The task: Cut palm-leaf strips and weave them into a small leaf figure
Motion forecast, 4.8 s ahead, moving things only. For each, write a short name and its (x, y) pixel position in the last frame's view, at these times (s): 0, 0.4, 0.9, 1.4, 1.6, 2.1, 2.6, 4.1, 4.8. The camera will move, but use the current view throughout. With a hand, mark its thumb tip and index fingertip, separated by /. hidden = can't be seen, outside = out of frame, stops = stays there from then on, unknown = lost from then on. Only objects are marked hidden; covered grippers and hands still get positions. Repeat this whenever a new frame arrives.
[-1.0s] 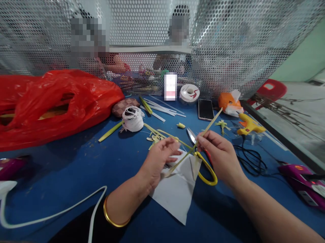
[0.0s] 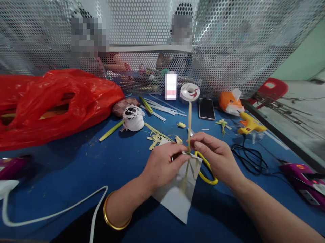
woven green palm-leaf strips: (188, 153) (180, 150) (179, 151) (172, 143) (172, 144) (181, 147) (188, 169) (175, 152) (178, 152)
left hand: (189, 154)/(193, 154) (182, 147)/(184, 148) (181, 149)/(182, 147) (172, 141)/(171, 139) (172, 141)/(172, 137) (182, 147)/(185, 147) (193, 167)/(195, 171) (179, 145)/(182, 144) (180, 145)/(185, 146)
right hand: (193, 142)/(190, 145) (180, 154)/(178, 148) (184, 149)/(181, 145) (186, 149)/(187, 146) (184, 151)/(183, 155) (191, 144)/(187, 140) (184, 156)/(186, 163) (170, 177)/(164, 174) (196, 143)/(194, 150)

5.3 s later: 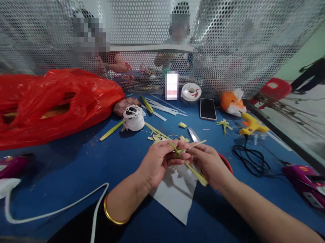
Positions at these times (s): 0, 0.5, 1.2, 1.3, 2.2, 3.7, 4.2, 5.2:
woven green palm-leaf strips: (178, 153) (169, 143) (170, 146) (171, 147) (183, 158) (178, 152) (176, 150) (177, 148)
left hand: (179, 143)/(185, 144) (167, 136)/(172, 135) (168, 141)/(174, 138) (171, 142)/(176, 140) (192, 155)/(194, 162) (185, 148)/(177, 147) (183, 147)/(180, 145) (177, 144)/(187, 145)
right hand: (185, 145)/(186, 150) (186, 154)/(190, 157) (183, 161)/(177, 159) (182, 167)/(176, 165) (189, 145)/(185, 149) (189, 144)/(185, 148) (190, 143)/(188, 150) (197, 146)/(194, 148)

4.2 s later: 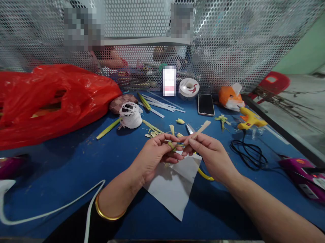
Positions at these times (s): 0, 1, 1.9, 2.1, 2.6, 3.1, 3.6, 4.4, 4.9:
woven green palm-leaf strips: (174, 146) (175, 145) (175, 147) (175, 147) (176, 147) (177, 146) (185, 155) (191, 166) (191, 168)
left hand: (180, 143)/(177, 142) (174, 140)/(184, 141) (175, 140)/(184, 144) (175, 140)/(184, 144) (177, 140)/(185, 143) (185, 143)/(185, 144) (191, 159)/(190, 159) (196, 177)/(198, 177) (200, 177)/(199, 176)
right hand: (187, 139)/(185, 146) (194, 142)/(191, 144) (194, 147)/(193, 151) (193, 148)/(192, 152) (188, 147)/(187, 149) (186, 146)/(182, 147) (187, 145)/(183, 149) (183, 150)/(186, 156) (183, 145)/(186, 150)

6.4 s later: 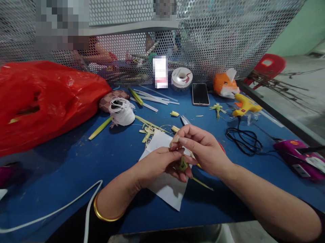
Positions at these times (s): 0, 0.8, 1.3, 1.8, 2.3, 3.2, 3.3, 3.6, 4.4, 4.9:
woven green palm-leaf strips: (183, 163) (174, 154) (170, 145) (168, 144) (163, 137) (160, 133) (159, 134) (159, 135) (169, 134) (169, 136)
left hand: (186, 149)/(193, 164) (176, 138)/(181, 155) (165, 132)/(179, 138) (164, 132)/(179, 140) (158, 129)/(171, 131) (154, 125)/(166, 127) (153, 125)/(165, 127) (154, 125)/(167, 127) (173, 135)/(173, 129) (173, 136)/(169, 131)
right hand: (178, 137)/(180, 142) (173, 146)/(176, 148) (179, 139)/(173, 139) (183, 131)/(181, 129) (173, 142)/(183, 155) (163, 158)/(171, 171) (162, 164)/(170, 177) (167, 173)/(173, 188) (167, 150)/(170, 163) (167, 154)/(173, 168)

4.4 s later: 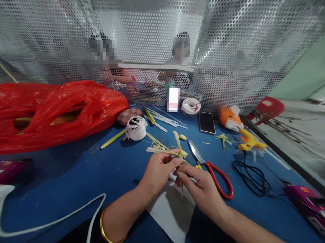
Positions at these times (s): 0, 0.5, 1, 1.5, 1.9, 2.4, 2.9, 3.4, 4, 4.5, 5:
woven green palm-leaf strips: (181, 157) (180, 158) (180, 159) (180, 160) (182, 162) (180, 161) (186, 169) (188, 172) (190, 180) (187, 176) (186, 170)
left hand: (185, 159)/(184, 152) (184, 160)/(180, 153) (183, 158)/(179, 154) (188, 163)/(186, 157) (187, 165)/(184, 163) (184, 163)/(181, 160) (189, 176)/(191, 174) (194, 171)/(194, 176) (197, 185)/(195, 189) (193, 179)/(192, 179) (189, 167)/(188, 174)
right hand: (177, 173)/(179, 187) (178, 176)/(182, 193) (176, 180)/(180, 195) (190, 158)/(189, 161) (192, 158)/(192, 165) (191, 155)/(190, 164) (189, 161)/(190, 167) (187, 161)/(188, 166) (188, 164)/(190, 170) (187, 159)/(191, 168) (189, 158)/(190, 165)

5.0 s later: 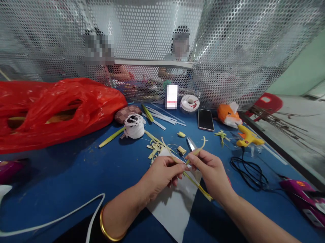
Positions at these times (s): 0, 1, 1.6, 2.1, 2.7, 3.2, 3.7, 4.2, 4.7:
woven green palm-leaf strips: (184, 167) (188, 182) (192, 184) (193, 188) (193, 183) (189, 179) (190, 181) (175, 152) (179, 154)
left hand: (188, 164)/(187, 171) (196, 183)/(192, 190) (196, 179)/(194, 192) (198, 190)/(192, 204) (198, 178)/(201, 190) (194, 171)/(194, 181) (196, 177)/(194, 185) (182, 155)/(181, 150) (183, 157)/(186, 156)
right hand: (187, 155)/(189, 162) (183, 161)/(181, 164) (182, 162)/(186, 166) (182, 163)/(185, 168) (190, 149)/(184, 155) (187, 155)/(183, 159) (190, 155)/(186, 154) (178, 162)/(177, 167) (182, 161)/(180, 176)

